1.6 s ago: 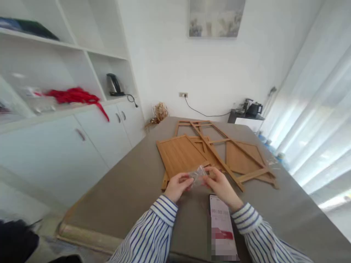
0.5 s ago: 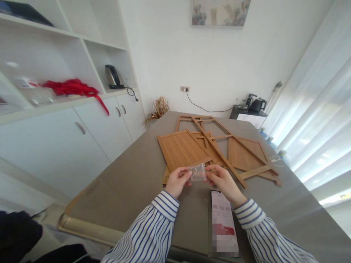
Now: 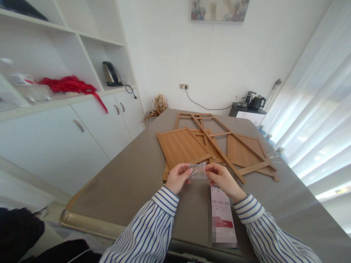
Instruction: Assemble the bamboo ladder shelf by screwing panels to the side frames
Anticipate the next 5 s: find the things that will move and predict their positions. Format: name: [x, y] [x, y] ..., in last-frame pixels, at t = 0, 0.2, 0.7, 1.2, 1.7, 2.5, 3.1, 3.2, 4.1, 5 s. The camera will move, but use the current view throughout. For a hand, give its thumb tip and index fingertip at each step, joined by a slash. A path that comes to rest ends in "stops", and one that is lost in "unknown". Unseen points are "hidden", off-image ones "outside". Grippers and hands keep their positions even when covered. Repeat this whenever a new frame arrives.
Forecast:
small clear plastic bag: [197, 171] [197, 171] [197, 171] [196, 174] [192, 180] [191, 181] [191, 176] [190, 175] [175, 171] [154, 180]
bunch of screws with hex key: [195, 172] [195, 173] [196, 173] [196, 176] [193, 183] [194, 186] stops
left hand: [193, 170]/[190, 167] [192, 168]/[190, 165] [192, 166]/[193, 163] [191, 167]/[191, 165] [188, 174]/[188, 173] [189, 175]/[190, 173] [192, 177]/[191, 169] [190, 177]/[189, 168] [175, 171]/[174, 169] [153, 175]/[150, 173]
right hand: [206, 173]/[204, 172] [205, 174]/[198, 171] [202, 176]/[200, 174] [200, 180]/[200, 178] [200, 184]/[197, 185] [202, 185]/[200, 188] [198, 180]/[198, 181] [198, 179]/[198, 181] [204, 172]/[199, 168] [224, 162]/[224, 163]

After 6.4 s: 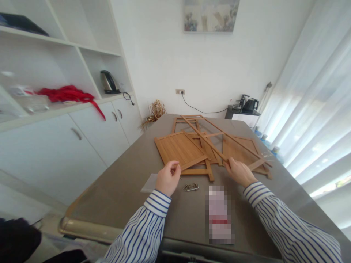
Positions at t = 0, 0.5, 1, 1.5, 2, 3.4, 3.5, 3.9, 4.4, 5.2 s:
bamboo ladder side frame: [213, 136] [192, 139] [173, 145] [167, 146] [161, 144] [149, 143] [149, 144] [148, 141] [151, 141] [153, 143]
bamboo shelf panel: [180, 151] [180, 151] [180, 151] [180, 151] [180, 151] [180, 150] [179, 151] [186, 150] [213, 144] [252, 146]
left hand: [179, 167]/[179, 164] [184, 171]/[183, 169] [188, 165]/[189, 167] [187, 167]/[187, 166] [181, 165]/[180, 164] [165, 164]/[165, 162] [164, 164]/[164, 162] [161, 164]/[161, 161] [162, 165]/[162, 162] [166, 165]/[165, 163]
right hand: [226, 164]/[230, 166] [221, 171]/[223, 170] [212, 178]/[214, 175] [209, 179]/[208, 174] [222, 178]/[221, 166] [204, 156]/[206, 158] [203, 155]/[206, 158] [213, 151]/[214, 154] [240, 154]/[241, 155] [257, 165]/[261, 165]

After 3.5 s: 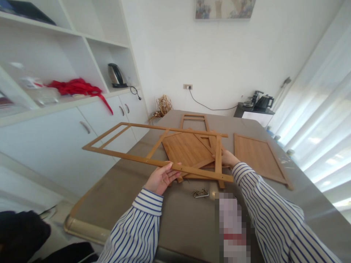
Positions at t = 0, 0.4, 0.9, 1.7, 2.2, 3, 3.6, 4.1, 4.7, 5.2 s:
bamboo ladder side frame: [157, 145] [156, 141] [159, 141] [161, 143] [163, 138] [173, 116] [194, 93] [219, 91] [247, 90] [259, 95]
bamboo shelf panel: [188, 151] [196, 152] [227, 146] [275, 153] [268, 154] [258, 161] [264, 164] [260, 163] [269, 165] [271, 166]
left hand: [172, 166]/[173, 164] [169, 166]/[169, 162] [170, 167]/[170, 163] [174, 168]/[173, 165] [179, 163]/[177, 160] [204, 148]/[198, 146] [224, 144]/[217, 143] [245, 134]/[238, 135] [275, 136]/[265, 138] [286, 147]/[276, 142]
right hand: [213, 157]/[216, 160] [225, 153]/[226, 157] [256, 158]/[257, 160] [277, 174]/[283, 173] [266, 176]/[273, 176] [254, 180]/[256, 180] [251, 182]/[254, 184] [249, 180]/[251, 181] [256, 181]/[258, 183] [254, 184]/[257, 185]

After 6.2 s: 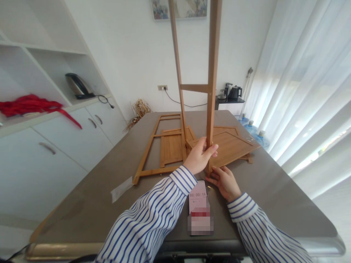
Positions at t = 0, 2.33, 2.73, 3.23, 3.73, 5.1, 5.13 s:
bamboo ladder side frame: [195, 88] [180, 85] [150, 89] [143, 120] [154, 128] [163, 138] [163, 138]
bamboo shelf panel: [228, 148] [228, 148] [230, 148] [231, 144] [220, 141] [206, 147] [206, 147]
left hand: [217, 147]/[214, 145] [189, 138]/[190, 133] [164, 133]/[170, 130] [150, 143]/[158, 143] [152, 146]/[159, 147] [164, 159]/[163, 159] [164, 159]/[163, 159]
right hand: [213, 167]/[217, 168] [215, 166]/[217, 165] [218, 165]/[220, 165] [219, 164]/[220, 163] [218, 166]/[217, 162] [217, 170]/[215, 165] [217, 170]/[215, 165]

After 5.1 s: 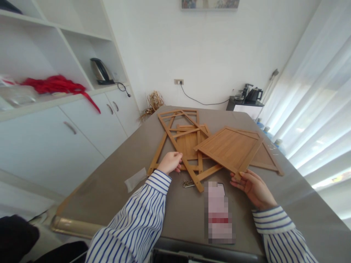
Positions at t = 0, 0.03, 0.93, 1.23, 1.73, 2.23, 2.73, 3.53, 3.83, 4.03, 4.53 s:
single metal screw: hidden hidden [185, 182] [183, 182] [195, 184] [198, 185] [197, 183] hidden hidden hidden hidden
left hand: [183, 154]/[182, 155] [183, 154]/[182, 154] [186, 183]/[184, 184] [184, 181]/[181, 182] [194, 182]/[191, 182] [197, 183]/[196, 182] [197, 182]/[195, 180] [199, 175]/[201, 176] [204, 176]/[199, 175] [203, 177]/[201, 178] [207, 182]/[212, 178]
right hand: [240, 175]/[237, 169] [240, 175]/[237, 169] [239, 175]/[236, 169] [239, 175]/[236, 169] [239, 175]/[236, 170] [239, 174]/[236, 170] [239, 174]/[236, 170] [241, 172]/[242, 171] [243, 172]/[244, 170] [247, 171]/[248, 170] [248, 172]/[248, 170]

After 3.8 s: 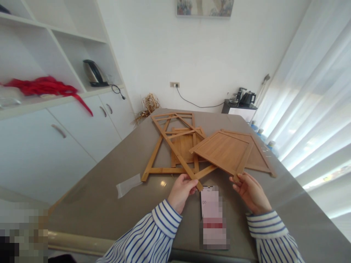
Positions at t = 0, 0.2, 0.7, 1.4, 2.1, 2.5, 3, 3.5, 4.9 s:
bamboo ladder side frame: [180, 134] [181, 133] [185, 134] [184, 135] [179, 133] [179, 133] [183, 135] [181, 134] [194, 134]
bamboo shelf panel: [223, 151] [227, 151] [230, 153] [227, 154] [231, 152] [245, 156] [238, 155] [240, 154] [233, 161]
left hand: [199, 181]/[194, 180] [197, 182]/[196, 183] [202, 187]/[206, 183] [207, 190]/[208, 185] [191, 176]/[189, 178] [186, 173]/[185, 177] [195, 179]/[200, 184] [188, 178]/[190, 183] [199, 178]/[199, 185]
right hand: [238, 176]/[238, 174] [241, 174]/[242, 174] [242, 176]/[242, 174] [239, 178]/[239, 174] [255, 178]/[254, 175] [269, 183]/[266, 178] [263, 182]/[261, 178] [266, 179]/[264, 176] [254, 190]/[253, 190]

